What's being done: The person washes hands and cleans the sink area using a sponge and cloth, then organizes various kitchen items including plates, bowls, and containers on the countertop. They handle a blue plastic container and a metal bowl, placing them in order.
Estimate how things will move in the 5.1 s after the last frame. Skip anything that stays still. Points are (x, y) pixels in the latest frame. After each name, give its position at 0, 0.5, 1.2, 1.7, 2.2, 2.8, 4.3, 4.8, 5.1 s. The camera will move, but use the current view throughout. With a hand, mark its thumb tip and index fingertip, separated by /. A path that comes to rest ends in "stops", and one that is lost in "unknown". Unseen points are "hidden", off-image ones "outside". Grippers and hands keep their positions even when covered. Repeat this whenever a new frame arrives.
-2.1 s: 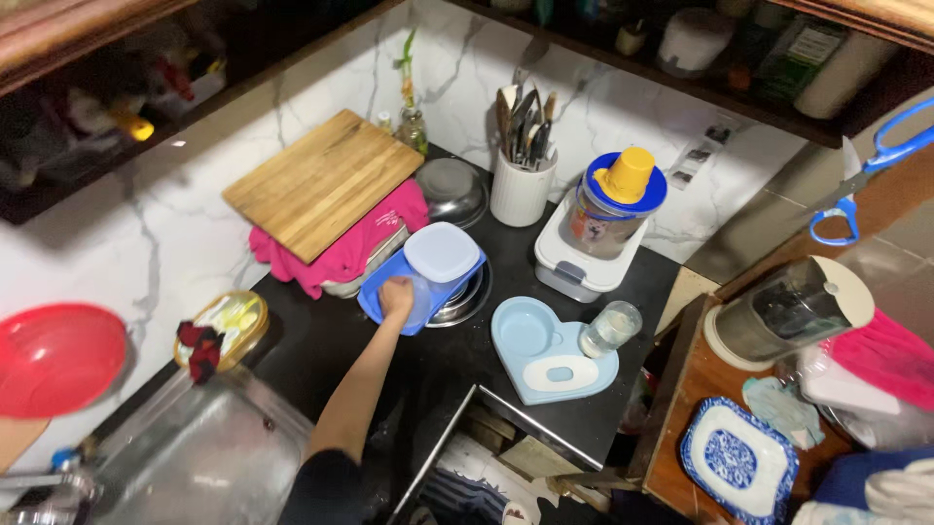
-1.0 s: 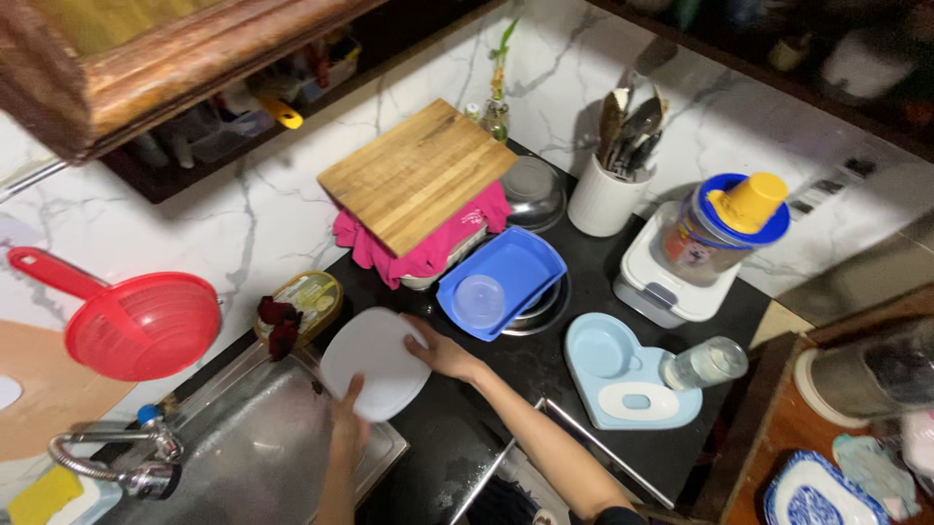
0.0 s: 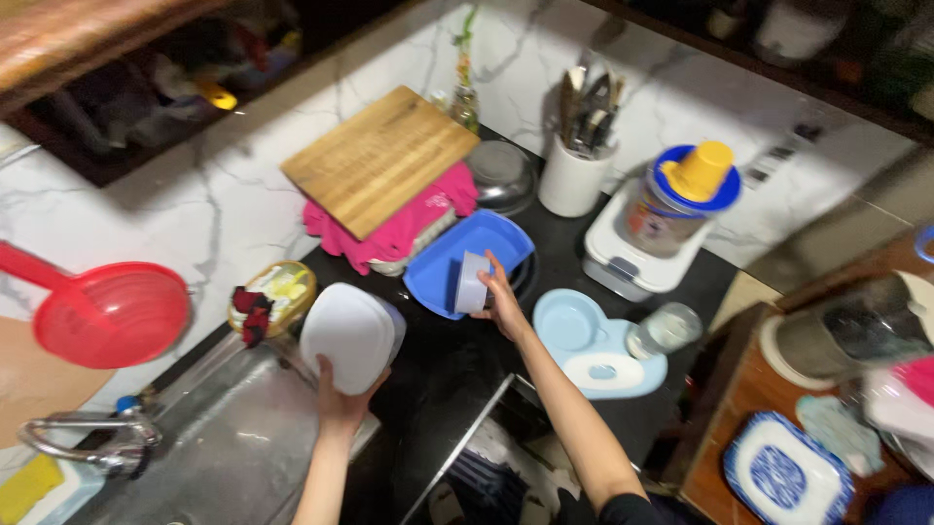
clear square plastic container: (365, 340) (460, 323) (415, 374) (272, 427) (194, 453) (739, 434) (848, 490) (848, 490) hidden
white square container lid: (347, 337) (437, 315) (420, 340) (283, 392) (305, 377) (843, 462) (860, 479) stops
small round clear plastic tub: (471, 283) (725, 413) (795, 472) (795, 472) (795, 472) (795, 472) (795, 472) (795, 472) hidden
blue rectangular plastic container: (464, 262) (464, 262) (464, 262) (464, 262) (464, 262) (464, 262) (481, 263) (286, 374) (245, 429)
left hand: (319, 357)/(340, 344) (421, 328)/(444, 313) (378, 381)/(375, 360) (273, 434)/(260, 418) (263, 456)/(222, 406) (747, 481)/(762, 400) (460, 298)/(455, 308) (349, 420)/(367, 415) (333, 456)/(357, 452)
right hand: (482, 277)/(485, 256) (704, 402)/(759, 402) (430, 399)/(426, 380) (310, 398)/(313, 395) (332, 388)/(333, 377) (823, 502)/(834, 508) (675, 440)/(664, 424) (511, 417)/(498, 413) (421, 419)/(409, 412)

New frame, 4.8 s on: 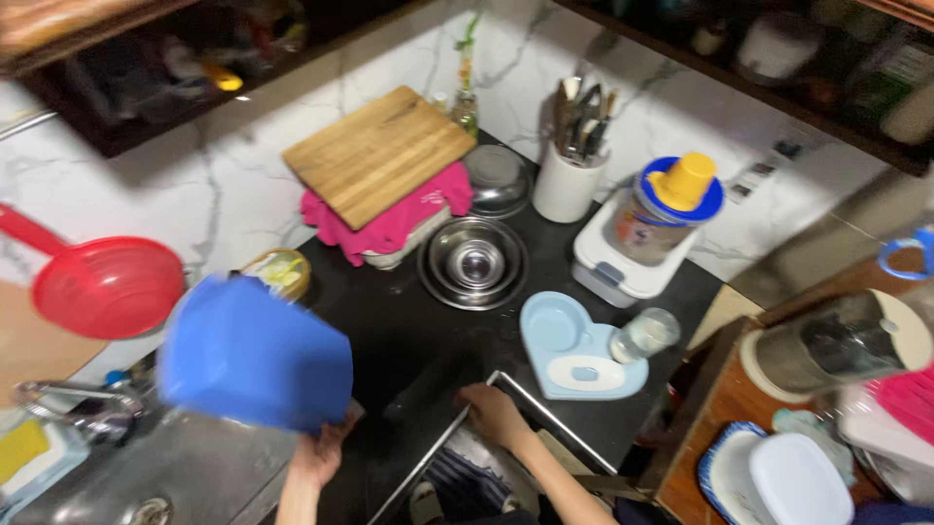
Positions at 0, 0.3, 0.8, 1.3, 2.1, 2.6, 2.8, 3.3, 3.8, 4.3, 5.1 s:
blue rectangular plastic container: (257, 354) (211, 403) (367, 304) (501, 250) (446, 268) (347, 342) (347, 350) (362, 343) (494, 225) (496, 130) (359, 122)
wooden cutting board: (379, 153) (379, 153) (379, 153) (381, 154) (231, 401) outside outside outside (286, 369) (362, 153) (393, 157)
left hand: (317, 404)/(336, 400) (297, 437)/(322, 434) (327, 366)/(347, 387) (342, 190)/(346, 194) (164, 521)/(193, 496) outside outside outside (210, 481)/(213, 458) (333, 191)/(334, 185) (327, 223)/(346, 219)
right hand: (472, 407)/(460, 402) (384, 403)/(373, 396) (398, 312)/(400, 281) (525, 260)/(504, 265) (471, 270)/(457, 271) (381, 340)/(376, 342) (376, 347)/(370, 346) (388, 334)/(383, 338) (528, 240)/(506, 246) (522, 139)/(508, 142) (442, 165)/(439, 165)

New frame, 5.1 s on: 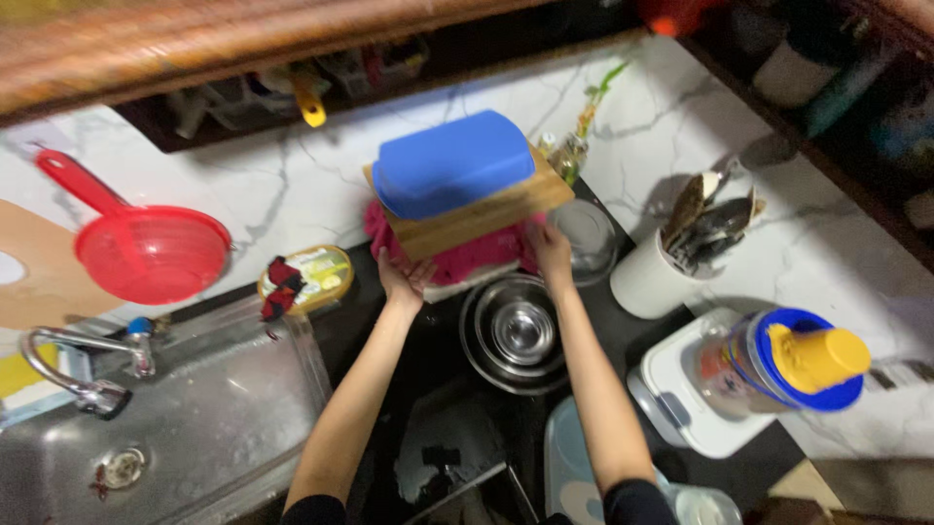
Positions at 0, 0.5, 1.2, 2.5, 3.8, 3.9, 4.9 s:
steel mixing bowl: (518, 331) (518, 331) (478, 360) (178, 446) outside outside outside
perforated steel bowl: (518, 344) (518, 344) (478, 375) (306, 462) stops
small steel bowl: (522, 331) (517, 328) (522, 344) (394, 425) (280, 417) (257, 420) (158, 439)
left hand: (385, 250)/(407, 249) (465, 344)/(461, 348) (430, 381)/(424, 378) (168, 478)/(163, 474) outside outside outside
right hand: (525, 234)/(523, 230) (536, 335)/(552, 324) (546, 346)/(554, 336) (427, 422)/(439, 414) (310, 415)/(304, 405) (294, 415)/(293, 401) (203, 457)/(195, 446)

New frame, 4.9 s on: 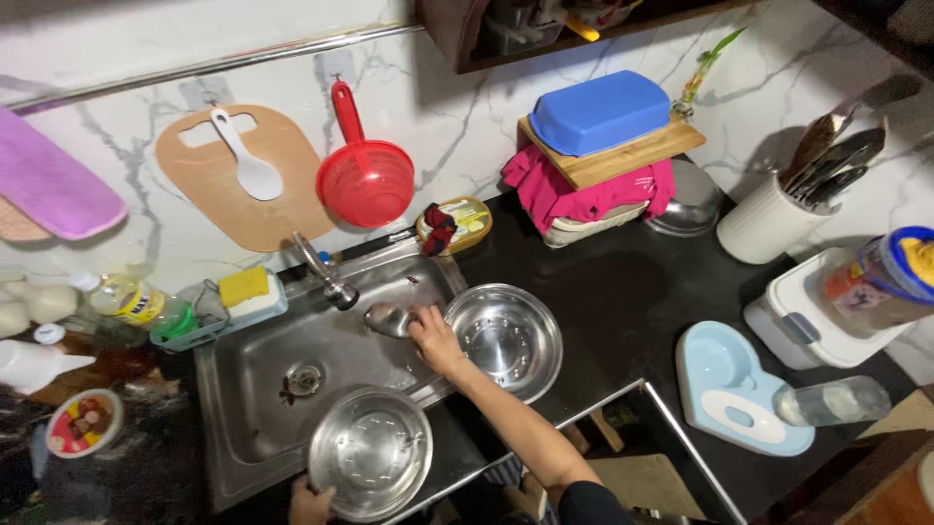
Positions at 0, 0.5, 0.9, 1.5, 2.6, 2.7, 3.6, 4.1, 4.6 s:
perforated steel bowl: (501, 344) (501, 344) (500, 337) (464, 297) (704, 162) (707, 164) (692, 182) stops
small steel bowl: (390, 321) (436, 337) (392, 336) (373, 354) (485, 323) (492, 313) (528, 312) (538, 356) (551, 354)
small steel bowl: hidden hidden hidden hidden hidden hidden (509, 311) (513, 358) (522, 357)
left hand: (339, 476)/(312, 468) (420, 351)/(417, 347) (394, 357)/(410, 346) (383, 370)/(392, 356) (486, 342)/(485, 339) (492, 337)/(489, 334) (472, 349)/(460, 342) (501, 368)/(497, 353) (531, 353)/(526, 353)
right hand: (418, 341)/(414, 330) (466, 331)/(466, 327) (534, 388)/(520, 382) (498, 313)/(498, 308) (698, 194)/(689, 189) (690, 194)/(682, 192) (545, 315)/(545, 307) (555, 342)/(560, 333) (561, 344)/(567, 334)

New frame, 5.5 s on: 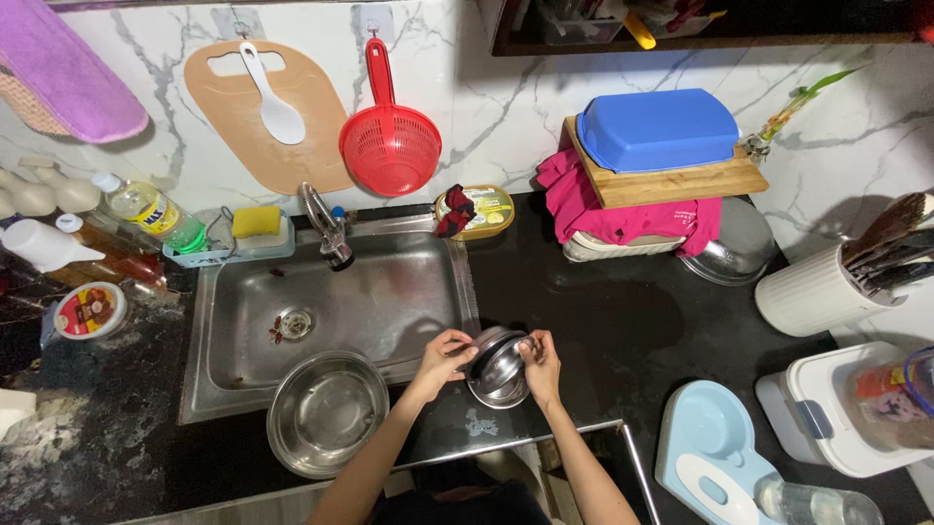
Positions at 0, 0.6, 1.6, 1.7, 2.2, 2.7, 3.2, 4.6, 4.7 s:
small steel bowl: (499, 357) (494, 372) (526, 365) (523, 364) (527, 366) (542, 359) (663, 315) (751, 216) (751, 216)
small steel bowl: (498, 384) (495, 388) (496, 388) (496, 388) (496, 388) (494, 376) (505, 345) (525, 252) (525, 252)
left hand: (475, 349)/(469, 341) (468, 348)/(467, 349) (498, 346)/(505, 340) (502, 351)/(506, 335) (503, 361)/(501, 336) (478, 360)/(470, 355) (490, 347)/(489, 343) (321, 365)/(309, 368) (280, 412)/(242, 426)
right hand: (520, 344)/(527, 340) (514, 353)/(524, 349) (542, 359)/(544, 347) (541, 358)/(544, 344) (544, 353)/(551, 345) (567, 354)/(569, 355) (670, 326)/(670, 334) (695, 225)/(712, 223) (673, 237)/(686, 237)

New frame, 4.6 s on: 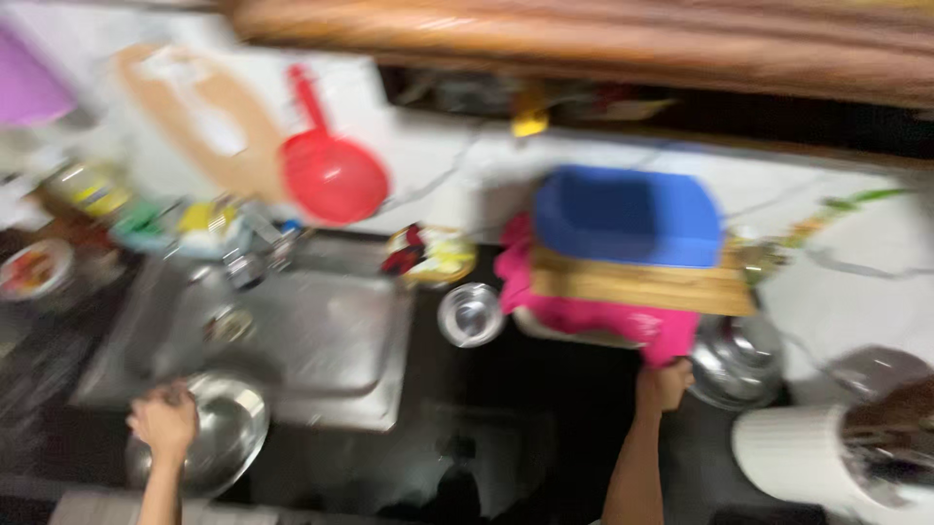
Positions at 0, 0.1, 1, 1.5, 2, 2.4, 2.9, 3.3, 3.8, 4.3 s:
steel mixing bowl: (201, 435) (201, 426) (298, 340) (448, 447) (493, 450) stops
clear pitcher with blue lid: outside outside outside outside outside outside outside outside (678, 519) (599, 480)
yellow plastic cup: outside outside outside outside outside outside outside outside outside (620, 522)
left hand: (193, 385)/(184, 384) (143, 418)/(102, 421) (292, 369)/(309, 389) (396, 447)/(402, 440) (453, 461)/(455, 452) (455, 437)/(425, 403) (552, 487)/(561, 461) outside (445, 437)/(443, 409) (452, 419)/(461, 398)
right hand: (658, 351)/(679, 355) (626, 359)/(640, 363) outside outside outside outside outside outside outside (667, 521)/(656, 524)

